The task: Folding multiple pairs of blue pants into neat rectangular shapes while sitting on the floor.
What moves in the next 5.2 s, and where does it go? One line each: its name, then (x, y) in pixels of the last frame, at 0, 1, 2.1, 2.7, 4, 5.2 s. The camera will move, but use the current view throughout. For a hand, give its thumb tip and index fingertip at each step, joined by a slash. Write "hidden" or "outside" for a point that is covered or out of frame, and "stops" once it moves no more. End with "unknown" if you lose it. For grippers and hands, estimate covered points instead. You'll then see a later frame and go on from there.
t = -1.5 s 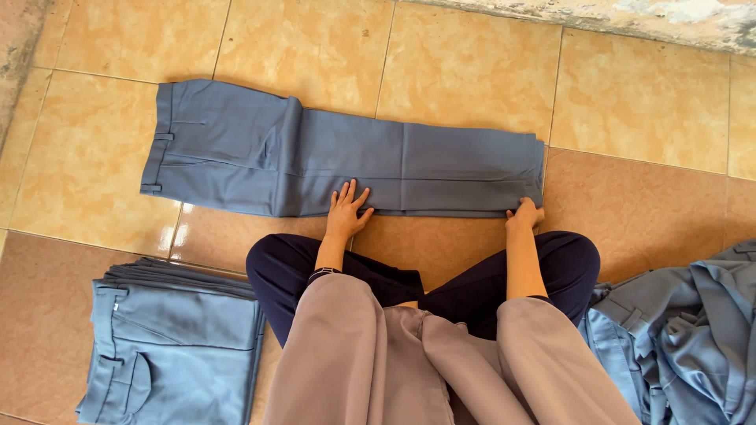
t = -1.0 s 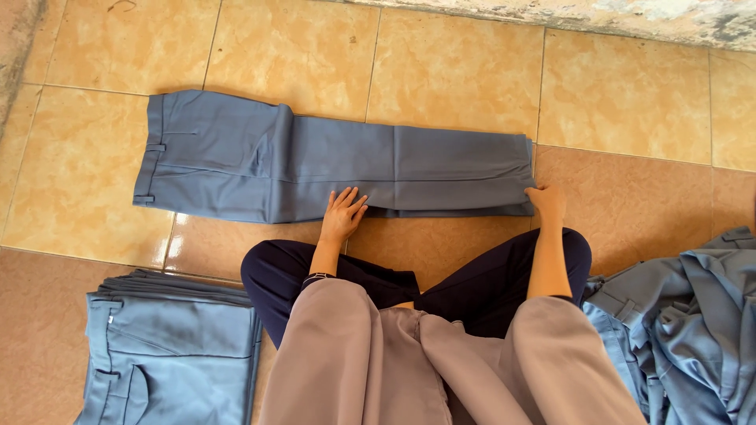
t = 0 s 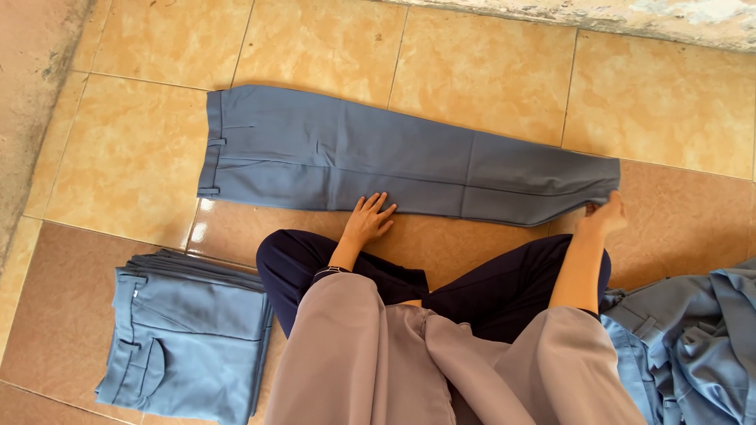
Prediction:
blue-gray pants: (390, 159) (349, 155) (391, 165) (386, 164) (416, 177) (456, 178)
left hand: (392, 221)/(394, 203) (411, 174)/(408, 171) (417, 194)/(413, 180) (398, 202)/(395, 180) (412, 178)/(407, 169) (393, 179)/(386, 177)
right hand: (617, 192)/(613, 198) (490, 187)/(502, 186) (528, 190)/(538, 193) (524, 182)/(530, 181) (478, 195)/(493, 179) (522, 184)/(534, 186)

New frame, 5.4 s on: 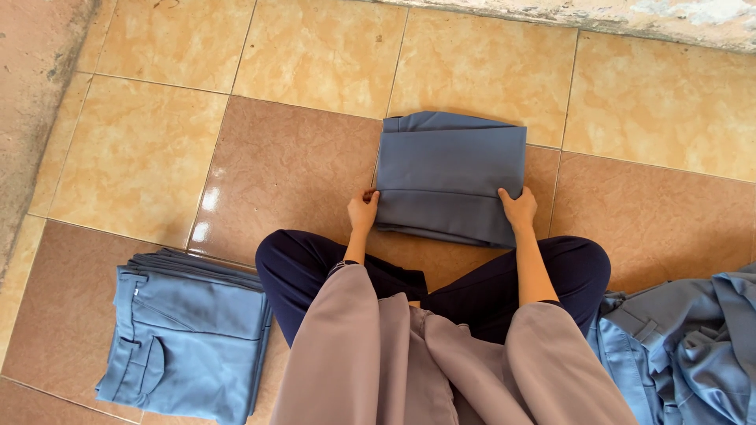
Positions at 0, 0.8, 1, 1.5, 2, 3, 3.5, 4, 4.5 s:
blue-gray pants: (451, 179) (507, 43) (484, 84) (439, 177) (439, 177) (447, 184) (382, 180) (194, 336) (238, 347)
left hand: (378, 193)/(372, 190) (381, 201)/(383, 197) (378, 201)/(381, 198) (384, 210)/(381, 201) (433, 210)/(427, 185) (416, 185)/(404, 192) (331, 199)/(333, 199) (190, 395)/(189, 403) (254, 380)/(249, 402)
right hand: (500, 189)/(518, 188) (520, 96)/(513, 69) (469, 151)/(457, 137) (451, 239)/(431, 223) (432, 205)/(446, 178) (478, 187)/(494, 185) (429, 165)/(431, 158) (230, 292)/(227, 268) (284, 300)/(278, 285)

